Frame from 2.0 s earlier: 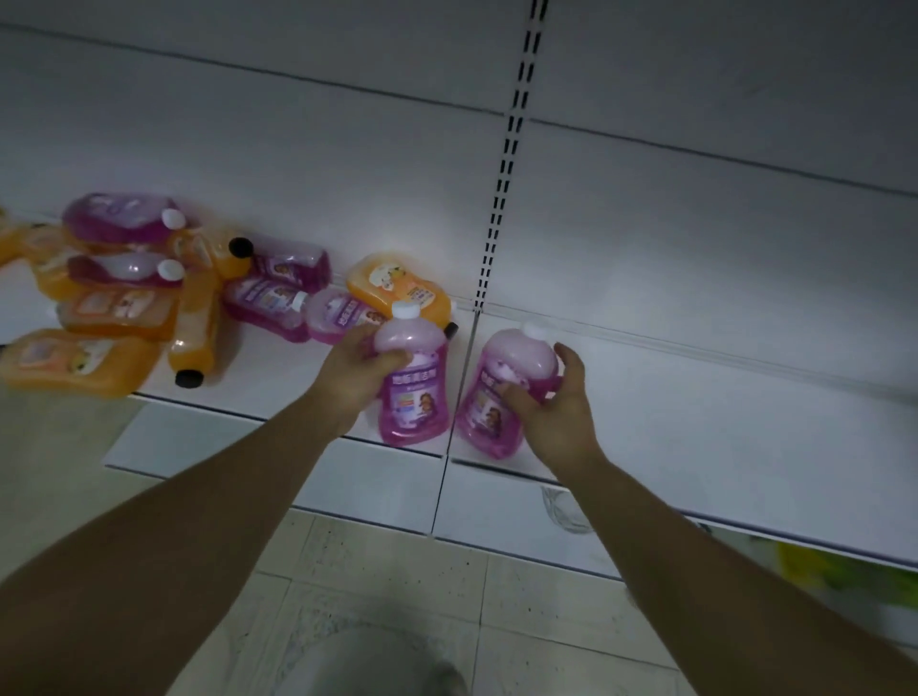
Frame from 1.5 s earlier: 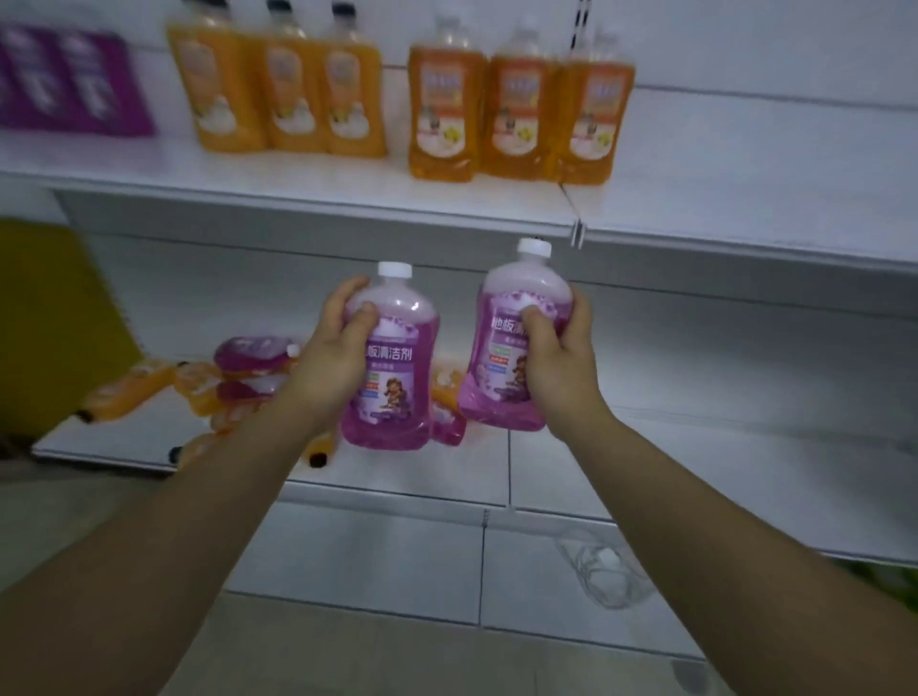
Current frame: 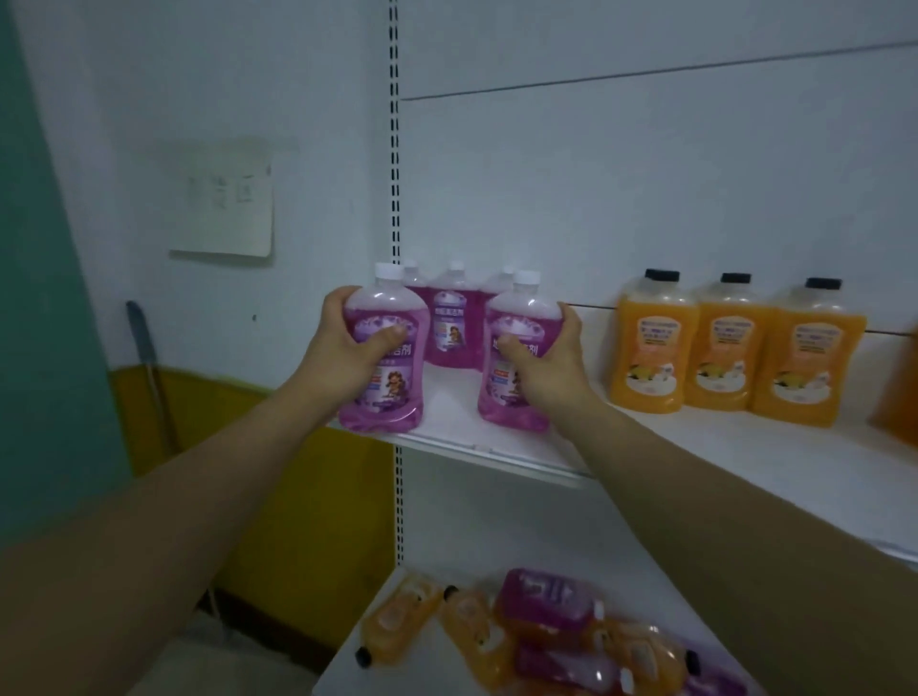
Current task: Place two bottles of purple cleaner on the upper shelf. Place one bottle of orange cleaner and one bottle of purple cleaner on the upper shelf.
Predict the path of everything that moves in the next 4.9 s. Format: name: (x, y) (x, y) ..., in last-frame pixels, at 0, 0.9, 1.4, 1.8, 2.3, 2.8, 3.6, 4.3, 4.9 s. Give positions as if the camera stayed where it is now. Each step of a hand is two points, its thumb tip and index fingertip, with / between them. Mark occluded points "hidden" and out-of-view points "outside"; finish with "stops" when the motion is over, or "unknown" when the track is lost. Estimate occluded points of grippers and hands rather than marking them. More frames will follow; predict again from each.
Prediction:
purple cleaner bottle with white cap: (384, 353) (380, 320) (389, 318) (396, 317) (369, 313) (363, 308) stops
purple cleaner bottle with white cap: (519, 356) (463, 331) (466, 332) (468, 329) (457, 326) stops
purple cleaner bottle with white cap: (571, 669) (571, 669) (571, 669) (571, 669) (571, 669) (571, 669) (571, 669) (571, 669) (549, 654)
left hand: (403, 321)/(367, 289) (385, 334)/(372, 298) (394, 349)/(389, 312) (398, 347)/(391, 315) (368, 353)/(379, 323) (315, 511)/(361, 454) outside outside (483, 693)/(477, 618)
right hand: (500, 335)/(550, 301) (433, 321)/(471, 288) (424, 320)/(470, 284) (429, 319)/(470, 280) (420, 323)/(469, 285) (397, 431)/(454, 391) outside/(592, 680) outside/(578, 682) (565, 664)/(577, 629)

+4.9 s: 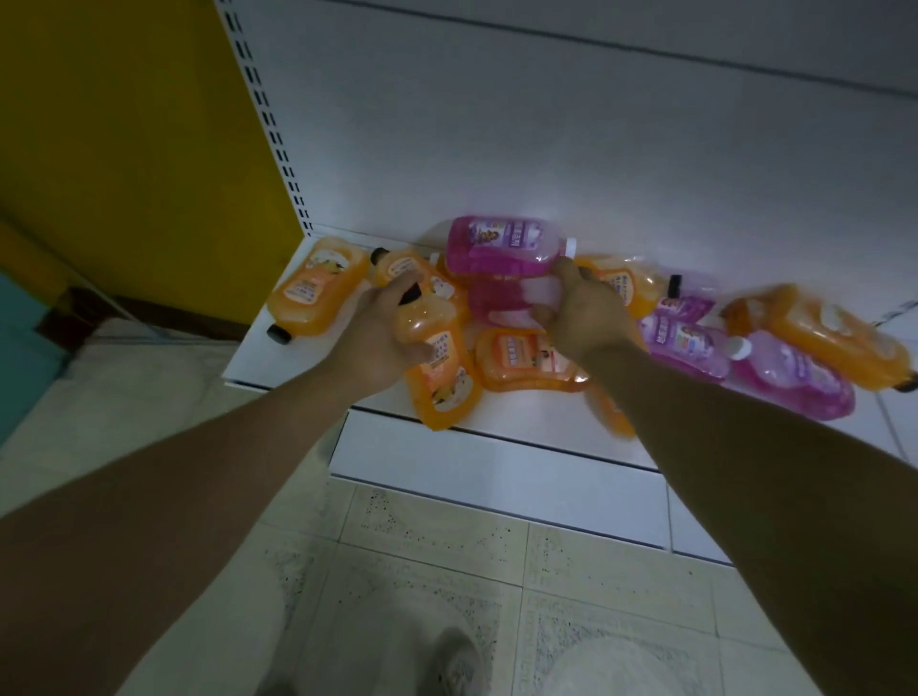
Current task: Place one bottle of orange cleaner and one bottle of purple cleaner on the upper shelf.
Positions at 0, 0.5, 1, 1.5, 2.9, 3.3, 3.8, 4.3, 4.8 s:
orange cleaner bottle with black cap: (436, 359) (386, 333) (330, 317) hidden hidden hidden hidden hidden hidden
purple cleaner bottle with white cap: (514, 299) (506, 329) (458, 339) hidden hidden hidden outside outside outside
left hand: (435, 347)/(419, 271) (389, 353)/(397, 299) (344, 305)/(331, 257) unknown
right hand: (535, 305)/(550, 268) (500, 303)/(545, 233) (463, 266)/(536, 228) unknown

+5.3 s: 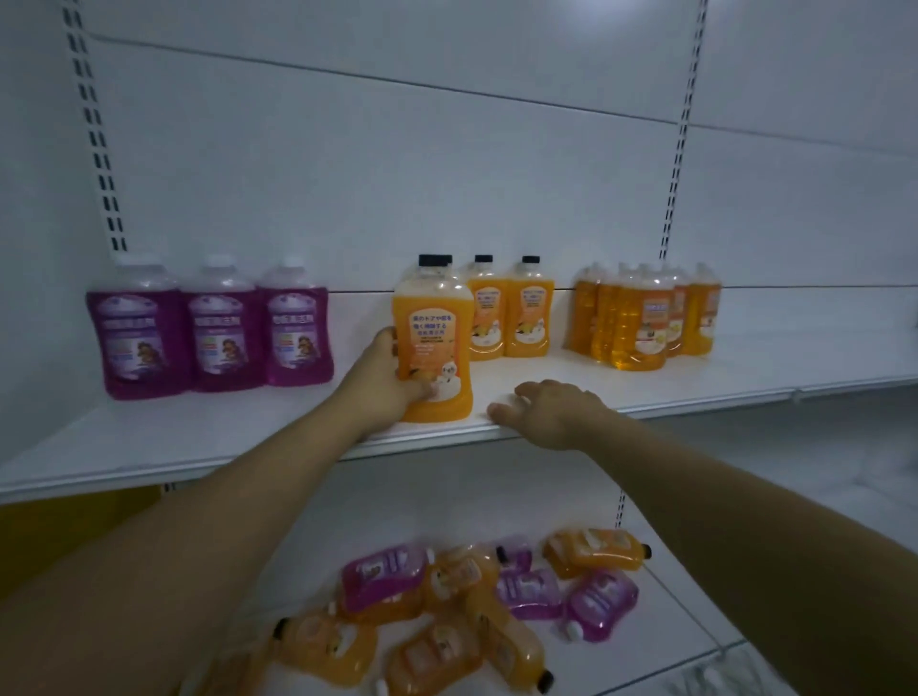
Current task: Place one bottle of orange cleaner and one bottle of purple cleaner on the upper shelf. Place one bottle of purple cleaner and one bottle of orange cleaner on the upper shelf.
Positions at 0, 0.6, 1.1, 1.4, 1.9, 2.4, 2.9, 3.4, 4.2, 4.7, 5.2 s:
orange cleaner bottle with black cap: (433, 343) (502, 325) (493, 322) stops
purple cleaner bottle with white cap: (600, 603) (600, 603) (600, 603) (600, 603) (600, 603) (600, 603) (600, 603) (597, 605) (572, 605) (572, 619) (611, 605)
orange cleaner bottle with black cap: (600, 548) (600, 548) (600, 548) (600, 548) (600, 548) (600, 548) (600, 548) (582, 552) (607, 562) (636, 610) (663, 563)
left hand: (439, 378)/(413, 326) (519, 347)/(496, 281) (522, 346)/(501, 273) (515, 343)/(492, 276) (515, 362)/(489, 307) (573, 520)/(534, 458) (632, 643)/(613, 619) (613, 606)/(588, 598) (594, 598)/(569, 564) (612, 614)/(576, 577) (650, 576)/(635, 556)
right hand: (486, 403)/(519, 388) (553, 393)/(556, 378) (554, 391)/(556, 377) (554, 391)/(557, 377) (555, 389)/(560, 380) (591, 426)/(587, 389) (679, 541)/(668, 501) (649, 552)/(643, 536) (659, 532)/(644, 521) (665, 602)/(645, 547) (703, 540)/(700, 516)

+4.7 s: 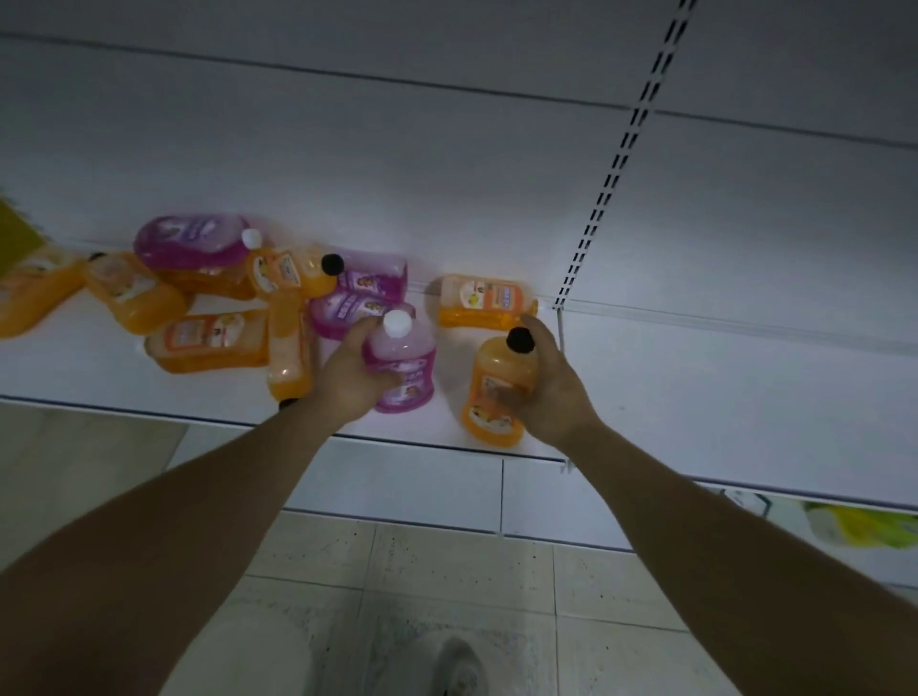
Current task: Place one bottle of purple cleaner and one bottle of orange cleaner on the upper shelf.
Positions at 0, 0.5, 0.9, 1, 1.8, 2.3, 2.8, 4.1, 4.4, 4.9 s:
purple cleaner bottle with white cap: (400, 363) (331, 371) outside hidden hidden outside outside outside outside outside
orange cleaner bottle with black cap: (502, 386) (481, 357) hidden hidden outside outside outside outside stops
left hand: (404, 375)/(389, 319) (320, 340)/(316, 299) unknown
right hand: (487, 390)/(514, 319) (483, 323)/(525, 281) unknown

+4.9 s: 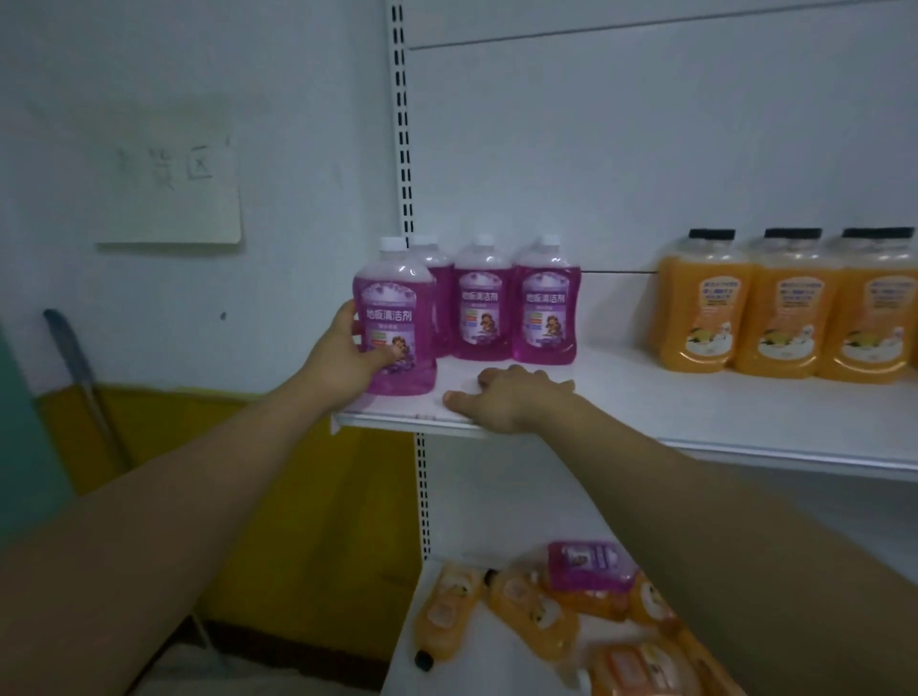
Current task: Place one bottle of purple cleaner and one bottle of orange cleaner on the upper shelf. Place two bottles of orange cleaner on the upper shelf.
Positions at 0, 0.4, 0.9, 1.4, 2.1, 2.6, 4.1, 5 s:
purple cleaner bottle with white cap: (396, 321) (402, 314) (410, 308) stops
orange cleaner bottle with white cap: (637, 670) (637, 670) (637, 670) (637, 670) (637, 670) (637, 670) (612, 683) (646, 588)
orange cleaner bottle with black cap: (706, 662) (706, 662) (706, 662) (706, 662) (706, 662) (706, 662) outside (823, 564)
left hand: (402, 344)/(375, 297) (405, 335)/(384, 299) (411, 328)/(388, 294) (408, 355)/(381, 312) (487, 594)/(506, 511) outside/(607, 642) outside/(597, 634) (625, 507)/(635, 467)
right hand: (444, 394)/(485, 374) (447, 390)/(489, 374) (449, 390)/(490, 373) (459, 387)/(496, 380) (577, 518)/(612, 452) (743, 657)/(765, 620) outside/(741, 663) (895, 509)/(896, 470)

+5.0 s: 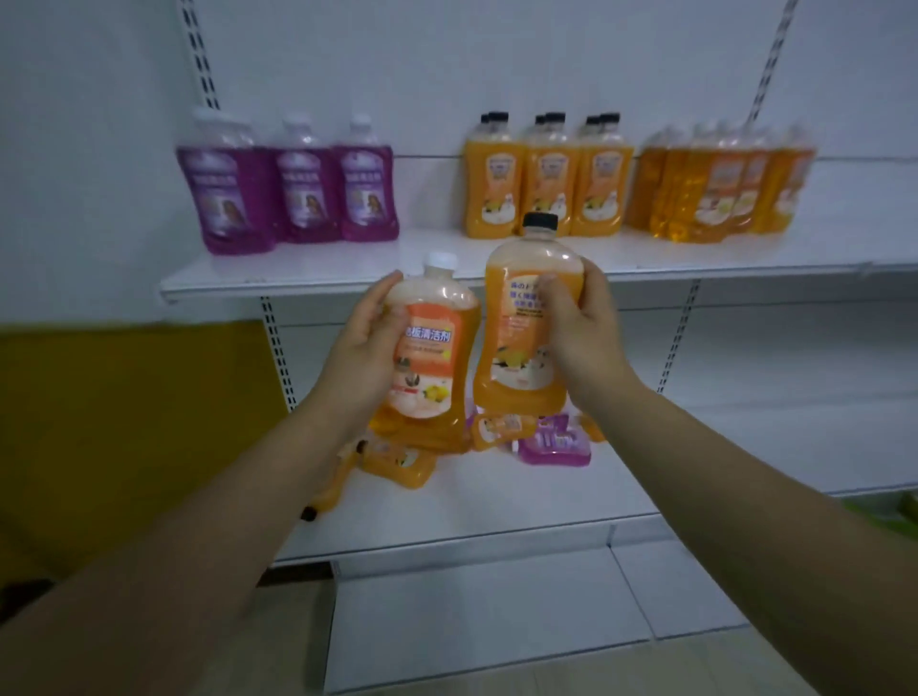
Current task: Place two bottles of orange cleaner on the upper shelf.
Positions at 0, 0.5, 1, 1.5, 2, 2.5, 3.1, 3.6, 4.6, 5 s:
orange cleaner bottle with white cap: (427, 359) (431, 223) (494, 200) (492, 198) (457, 197) (449, 197) (496, 198) (667, 199) (784, 187) (775, 186)
orange cleaner bottle with black cap: (526, 321) (571, 200) (597, 195) (573, 190) (550, 187) (508, 184) (517, 182) stops
left hand: (401, 299)/(406, 270) (399, 161)/(397, 121) (476, 153)/(463, 121) (511, 207)/(457, 134) (471, 205)/(418, 139) (462, 215)/(406, 149) (505, 216)/(460, 147) (677, 218)/(638, 140) (790, 211)/(780, 133) (776, 214)/(785, 143)
right hand: (549, 272)/(558, 255) (605, 132)/(612, 126) (619, 150)/(637, 125) (563, 199)/(604, 139) (539, 214)/(580, 151) (503, 208)/(542, 162) (550, 244)/(563, 230) (744, 243)/(747, 258) (812, 244)/(798, 243) (815, 243)/(799, 244)

